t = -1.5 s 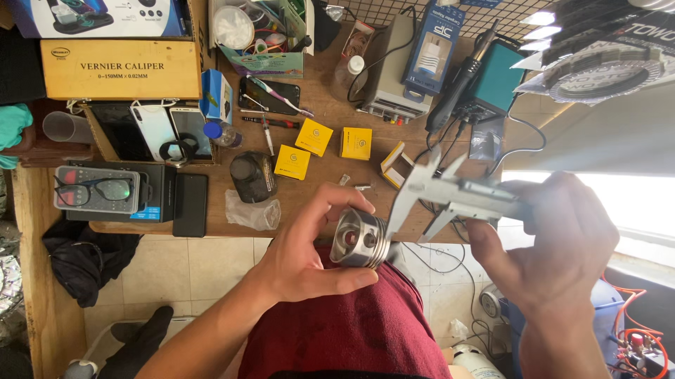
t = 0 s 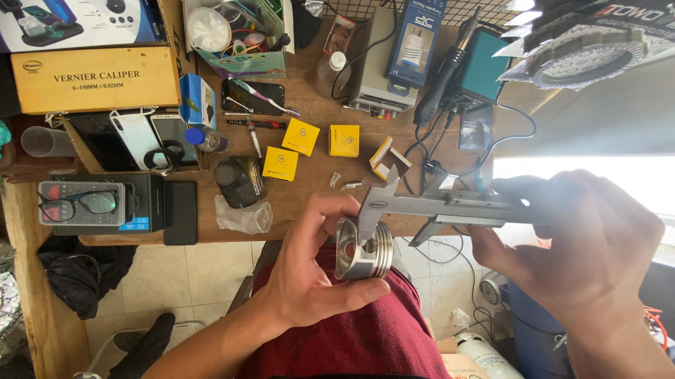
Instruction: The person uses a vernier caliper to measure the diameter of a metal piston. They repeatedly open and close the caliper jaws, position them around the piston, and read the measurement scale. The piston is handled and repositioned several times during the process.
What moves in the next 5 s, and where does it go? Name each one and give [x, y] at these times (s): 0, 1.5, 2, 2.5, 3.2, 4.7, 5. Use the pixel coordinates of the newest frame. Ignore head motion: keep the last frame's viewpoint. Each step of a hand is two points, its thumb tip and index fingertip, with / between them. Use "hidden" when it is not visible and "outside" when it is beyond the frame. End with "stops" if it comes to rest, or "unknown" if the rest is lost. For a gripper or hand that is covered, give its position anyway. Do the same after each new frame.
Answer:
metal piston: [364, 251] [365, 256] [365, 256] [364, 255] [366, 248] [364, 233] [363, 233]
steel vernier caliper: [448, 208] [434, 219] [437, 220] [436, 220] [436, 215] [423, 200] [423, 200]
left hand: [381, 289]/[358, 216] [383, 295]/[357, 219] [385, 298]/[358, 217] [384, 296]/[358, 214] [385, 289]/[359, 212] [383, 261]/[366, 210] [381, 258]/[365, 212]
right hand: [469, 204]/[501, 196] [469, 222]/[482, 184] [468, 224]/[486, 183] [467, 224]/[485, 185] [460, 221]/[489, 194] [450, 210]/[478, 193] [446, 213]/[473, 190]

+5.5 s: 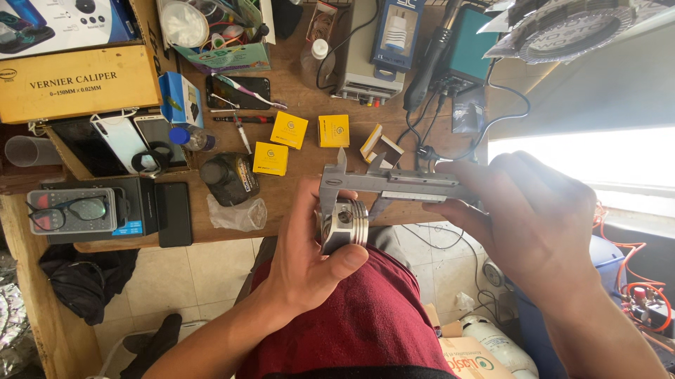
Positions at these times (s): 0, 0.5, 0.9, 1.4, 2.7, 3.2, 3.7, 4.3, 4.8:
metal piston: [345, 225] [342, 224] [341, 225] [341, 225] [339, 223] [340, 200] [332, 192] [328, 188] [326, 191]
steel vernier caliper: [407, 186] [402, 184] [402, 184] [402, 184] [400, 182] [391, 170] [358, 178] [353, 184] [351, 185]
left hand: [359, 251]/[349, 202] [356, 249]/[346, 199] [356, 250]/[344, 202] [357, 249]/[345, 202] [356, 247]/[342, 200] [350, 211]/[336, 175] [341, 207]/[325, 182] [333, 203]/[322, 179] [333, 202]/[322, 177]
right hand: [433, 198]/[458, 172] [440, 196]/[461, 171] [446, 197]/[465, 177] [446, 196]/[464, 181] [445, 193]/[465, 171] [417, 183]/[431, 165] [373, 185]/[379, 173] [364, 189]/[372, 182] [363, 190]/[369, 184]

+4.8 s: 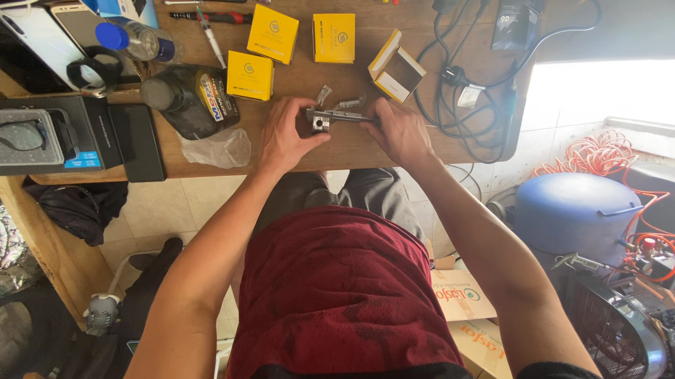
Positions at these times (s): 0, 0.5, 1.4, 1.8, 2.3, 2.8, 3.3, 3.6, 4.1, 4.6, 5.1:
metal piston: [320, 123] [332, 125] [333, 121] [333, 121] [334, 120] [357, 121] stops
steel vernier caliper: [351, 117] [351, 116] [352, 112] [352, 110] [352, 110] [352, 109] [361, 110] [360, 110] [360, 110] [355, 109] [411, 105]
left hand: [328, 138]/[314, 105] [318, 133]/[310, 112] [316, 137]/[309, 107] [316, 136]/[309, 105] [316, 137]/[311, 106] [335, 129]/[321, 84] [355, 111]/[344, 101] [353, 113]/[351, 99] [351, 109]/[346, 105] [323, 138]/[318, 87] [323, 123]/[308, 98]
right hand: [365, 124]/[373, 117] [363, 126]/[372, 118] [365, 119]/[373, 115] [364, 117]/[375, 114] [365, 116]/[377, 114] [364, 115]/[377, 114] [361, 112]/[380, 114] [361, 112]/[379, 115] [360, 114]/[379, 116] [369, 116]/[382, 114] [449, 131]/[466, 101]

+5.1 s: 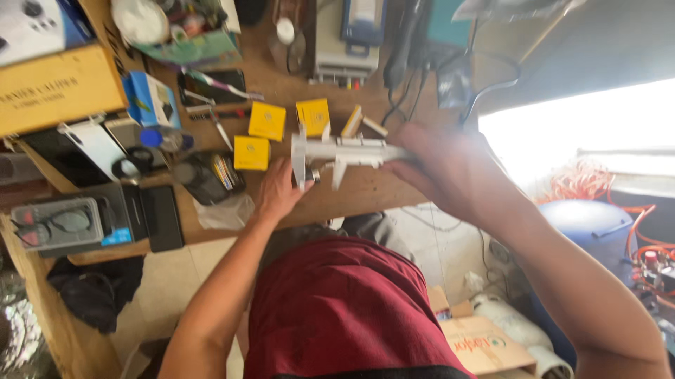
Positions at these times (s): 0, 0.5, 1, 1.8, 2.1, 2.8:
steel vernier caliper: [364, 154] [429, 224] [541, 272] [563, 287] [541, 293] [545, 299]
left hand: [314, 184]/[300, 166] [312, 188]/[307, 150] [423, 365]/[384, 346] [476, 368]/[398, 335] [432, 317]/[373, 349] unknown
right hand: [393, 167]/[401, 146] [499, 240]/[503, 193] [577, 265]/[568, 209] [606, 287]/[579, 219] [598, 275]/[594, 216] [618, 279]/[598, 219]

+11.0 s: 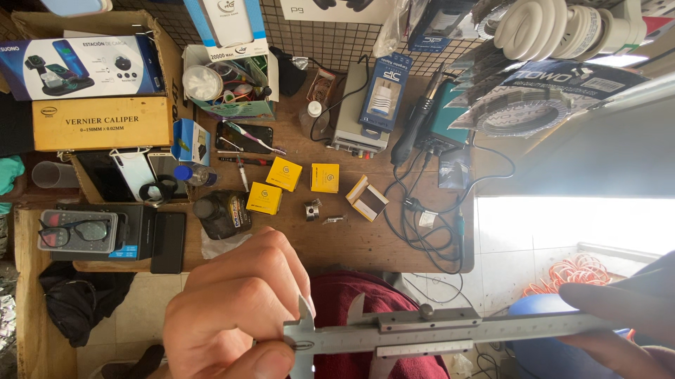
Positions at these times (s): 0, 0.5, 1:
left hand: [289, 347]/[289, 343] [285, 345]/[290, 339] [282, 342]/[277, 336]

